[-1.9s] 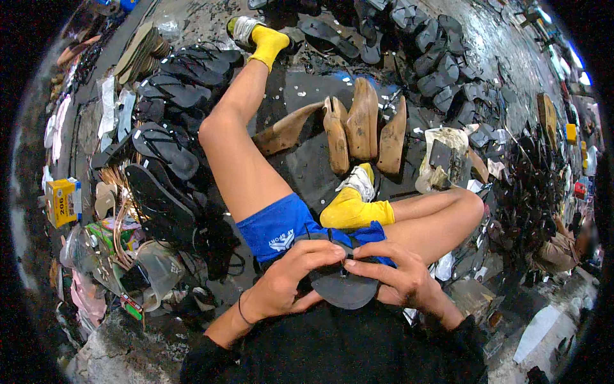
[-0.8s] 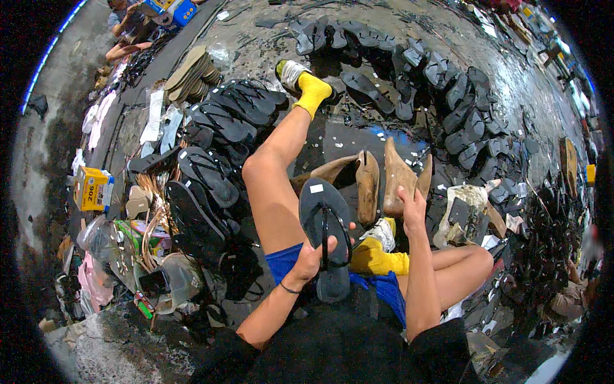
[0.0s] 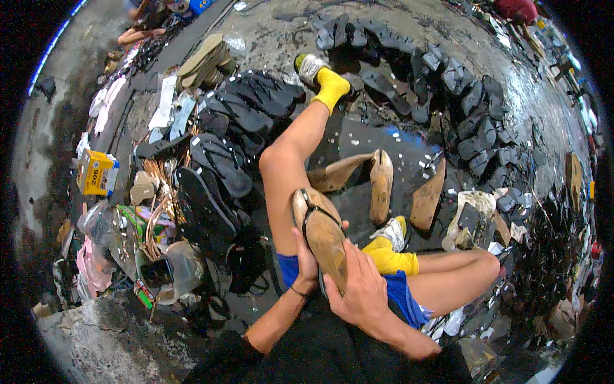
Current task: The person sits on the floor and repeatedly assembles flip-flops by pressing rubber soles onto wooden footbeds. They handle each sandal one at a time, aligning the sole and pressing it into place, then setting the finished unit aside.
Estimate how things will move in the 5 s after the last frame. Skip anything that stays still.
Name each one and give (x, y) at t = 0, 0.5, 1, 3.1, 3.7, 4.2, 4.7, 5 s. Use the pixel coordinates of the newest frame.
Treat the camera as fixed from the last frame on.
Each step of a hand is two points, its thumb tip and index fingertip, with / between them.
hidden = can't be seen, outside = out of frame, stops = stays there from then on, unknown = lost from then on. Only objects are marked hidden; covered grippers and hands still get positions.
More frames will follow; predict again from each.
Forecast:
black flip-flop with white label: (315, 235) (333, 195) (282, 178) (327, 222) (334, 221) (256, 184) (208, 221) (187, 239)
wooden shoe last: (321, 238) (341, 199) (290, 196) (341, 245) (356, 242) (337, 252) (409, 177) (409, 177)
left hand: (289, 227)/(334, 217) (329, 222)/(330, 199) (344, 85)/(338, 73) (348, 88)/(349, 75) (317, 266)/(315, 243) (233, 193)/(248, 169) (176, 219)/(165, 212) (258, 203)/(247, 186)
right hand: (328, 275)/(350, 239) (338, 256)/(368, 218) (330, 256)/(351, 222) (384, 329)/(368, 261) (323, 268)/(357, 228) (344, 278)/(350, 237) (393, 148)/(404, 136) (385, 123)/(394, 115)

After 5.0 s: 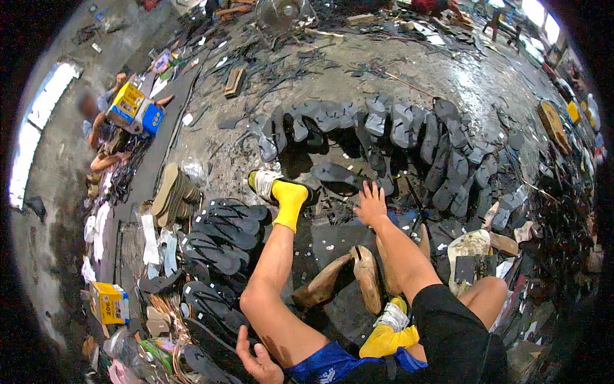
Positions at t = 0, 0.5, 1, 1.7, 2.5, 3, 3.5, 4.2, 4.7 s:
black flip-flop with white label: (341, 178) (334, 337) outside (337, 356) (317, 315) (322, 327) (332, 312) (361, 371) (340, 361)
wooden shoe last: (321, 283) (321, 283) (321, 283) (323, 274) (341, 375) (321, 344) (330, 334) outside (359, 375)
left hand: (256, 345)/(242, 332) (319, 355)/(306, 334) outside (339, 376)/(340, 352) (296, 348)/(326, 330) (299, 342)/(324, 329) (333, 347)/(322, 319) outside/(333, 383) outside
right hand: (355, 208)/(361, 194) (365, 363)/(364, 340) outside (308, 285)/(339, 280) outside/(368, 367) (331, 375)/(339, 350) (345, 382)/(359, 346) outside outside/(356, 382)

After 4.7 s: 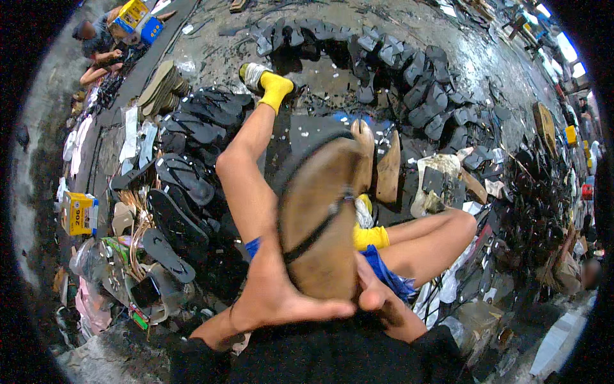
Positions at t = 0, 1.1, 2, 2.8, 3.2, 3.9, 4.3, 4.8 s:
black flip-flop with white label: (302, 221) (342, 212) (242, 191) (210, 175) (183, 166) hidden hidden hidden
wooden shoe last: (323, 221) hidden (300, 220) (297, 185) stops
bunch of black flip-flops: (296, 34) (296, 34) (296, 34) (296, 34) (296, 34) (296, 34) (305, 45) (354, 83)
left hand: (340, 309)/(292, 202) (314, 263)/(310, 225) (213, 174)/(241, 159) (211, 184)/(191, 175) (186, 171)/(160, 170) (255, 45)/(250, 59) (306, 58)/(303, 59) (341, 134)/(330, 132)
right hand: (358, 286)/(318, 234) (327, 262)/(337, 222) (317, 241)/(324, 215) (295, 175)/(299, 153) (317, 170)/(323, 152) (309, 52)/(295, 31) (333, 62)/(317, 45) (364, 114)/(362, 101)

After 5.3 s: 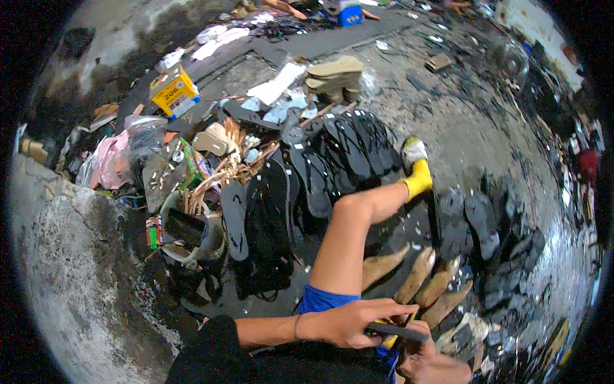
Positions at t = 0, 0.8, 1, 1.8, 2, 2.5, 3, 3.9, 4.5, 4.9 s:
black flip-flop with round sticker: (395, 332) (350, 365) (355, 334) (360, 293) (361, 281) (353, 295) (377, 270) (389, 332) (402, 337) (401, 359)
wooden shoe last: (446, 305) (446, 305) (446, 305) (454, 303) (457, 311) (366, 305) (386, 280) (375, 341) (413, 361) (418, 381)
left hand: (378, 336)/(413, 304) (338, 367)/(360, 361) (349, 338)/(363, 326) (361, 292)/(373, 283) (362, 272)/(375, 272) (336, 275)/(365, 281) (363, 269)/(376, 266) (317, 383)/(367, 317) (396, 347)/(399, 325) (357, 375)/(340, 380)
right hand: (399, 355)/(417, 315) (362, 380)/(365, 365) (371, 348)/(383, 329) (435, 304)/(458, 308) (451, 331)/(445, 312) (351, 342)/(380, 324) (364, 315)/(399, 302) (370, 371)/(355, 376) (405, 381)/(394, 337) outside/(404, 361)

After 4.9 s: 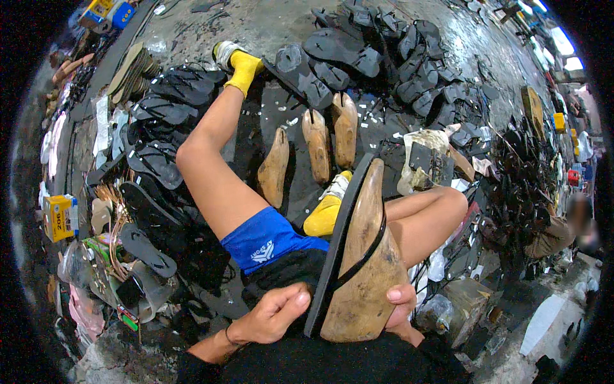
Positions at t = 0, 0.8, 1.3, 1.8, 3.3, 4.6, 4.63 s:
black flip-flop with round sticker: (338, 245) (315, 208) (315, 208) (267, 180) hidden hidden hidden
black flip-flop with round sticker: hidden hidden hidden hidden (228, 151) (281, 202) (276, 200)
wooden shoe last: (344, 130) (344, 130) (344, 130) (344, 130) (344, 130) (350, 144) (351, 151)
wooden shoe last: (365, 264) hidden hidden (309, 202) (370, 143) stops
left hand: (306, 296)/(302, 310) (295, 257)/(288, 222) (292, 267)/(286, 232) (226, 165)/(263, 151) (238, 149)/(207, 129) (285, 206)/(296, 189) (274, 199)/(288, 183)
right hand: (403, 297)/(349, 242) (296, 254)/(312, 211) (297, 254)/(310, 212) (327, 234)/(336, 198) (284, 217)/(287, 198) (357, 162)/(354, 157) (364, 172)/(357, 165)

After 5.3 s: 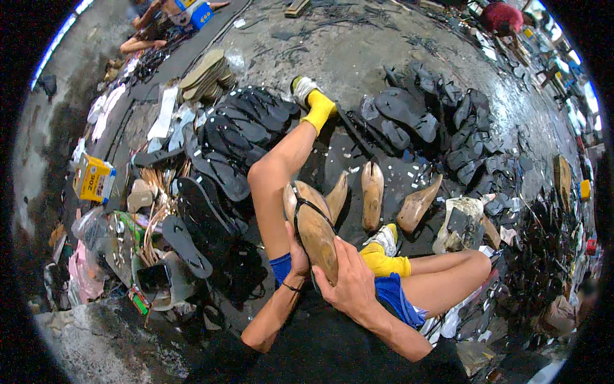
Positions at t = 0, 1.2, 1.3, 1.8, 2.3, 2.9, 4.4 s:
black flip-flop with round sticker: (309, 230) (350, 267) (350, 269) (322, 216) (386, 267) (399, 275) (299, 110)
wooden shoe last: (314, 230) (328, 282) (329, 284) (323, 217) (396, 287) (410, 301) (394, 201)
left hand: (282, 222)/(316, 213) (278, 299)/(318, 268) (279, 311)/(318, 273) (336, 266)/(298, 205) (354, 261)/(354, 264) (356, 320)/(351, 330) (275, 90)/(300, 94)
right hand: (319, 268)/(340, 236) (362, 297)/(343, 293) (362, 304)/(344, 309) (348, 300)/(371, 251) (428, 301)/(392, 262) (436, 322)/(396, 273) (397, 211)/(405, 200)

